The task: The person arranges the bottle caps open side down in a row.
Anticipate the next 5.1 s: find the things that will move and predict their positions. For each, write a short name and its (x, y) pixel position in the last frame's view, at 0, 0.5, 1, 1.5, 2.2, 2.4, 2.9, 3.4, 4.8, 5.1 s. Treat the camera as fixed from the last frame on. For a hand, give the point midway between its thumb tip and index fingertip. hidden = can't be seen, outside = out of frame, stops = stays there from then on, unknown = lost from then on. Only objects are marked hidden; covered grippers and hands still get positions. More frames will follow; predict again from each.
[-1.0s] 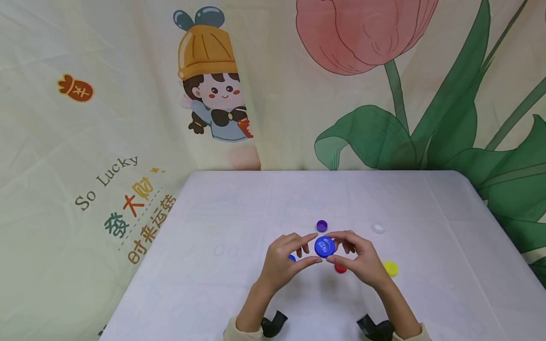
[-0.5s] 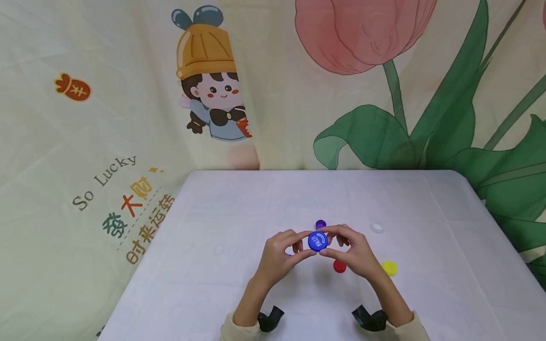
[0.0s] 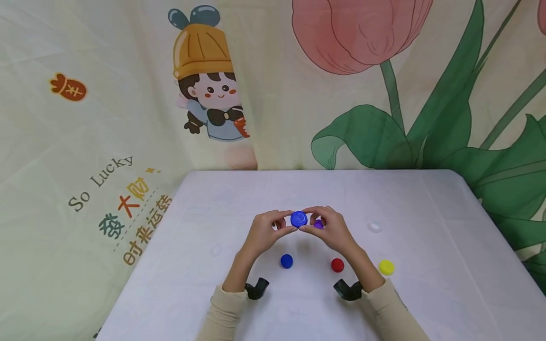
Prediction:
large blue bottle cap: (299, 219) (289, 221) (290, 226) (289, 230) stops
purple bottle cap: (318, 224) (318, 224) (318, 224) (318, 224) (318, 224) (318, 224) (316, 227) (315, 220) (328, 244) (328, 244)
left hand: (281, 221) (272, 221) (273, 226) (273, 227) (297, 222) (299, 225) (297, 226) (298, 221) (308, 244) (309, 245)
right hand: (286, 219) (278, 221) (279, 226) (282, 225) (306, 220) (306, 223) (303, 225) (302, 220) (316, 245) (316, 245)

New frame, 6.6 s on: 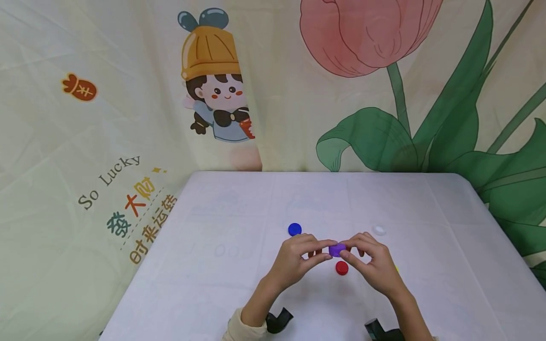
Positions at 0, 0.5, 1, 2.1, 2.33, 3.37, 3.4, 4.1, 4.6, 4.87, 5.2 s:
purple bottle cap: (337, 250) (336, 246) (337, 234) (338, 225) (338, 228) (337, 227) (337, 227) (337, 227) hidden hidden hidden
white bottle cap: (379, 230) (379, 230) (379, 230) (379, 230) (379, 230) (379, 230) (379, 230) (380, 227) (384, 217) (385, 212) (378, 220)
left hand: (317, 248) (315, 246) (318, 235) (321, 225) (320, 228) (353, 212) (355, 212) (360, 226) (363, 217) (364, 213) (357, 219)
right hand: (324, 248) (324, 246) (324, 234) (327, 225) (326, 227) (361, 214) (363, 214) (367, 228) (368, 218) (370, 214) (365, 220)

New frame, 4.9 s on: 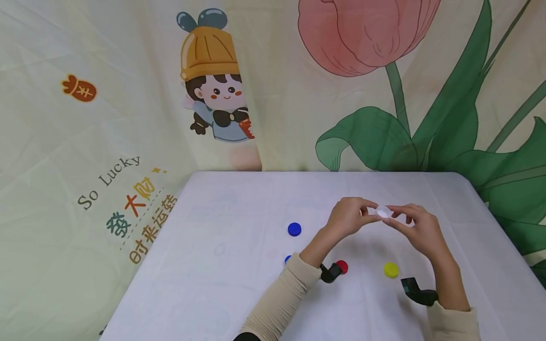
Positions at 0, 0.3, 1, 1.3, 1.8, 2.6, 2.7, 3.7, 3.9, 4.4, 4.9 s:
white bottle cap: (383, 212) (377, 219) (368, 222) (362, 228) (362, 235) (365, 239) (365, 239) (379, 222) (388, 213) (386, 226) (382, 233)
left hand: (363, 212) (355, 219) (346, 222) (343, 227) (341, 234) (346, 239) (346, 239) (359, 222) (368, 213) (365, 226) (362, 233)
right hand: (369, 214) (364, 220) (355, 224) (350, 228) (348, 235) (351, 237) (351, 237) (366, 223) (375, 214) (370, 226) (368, 234)

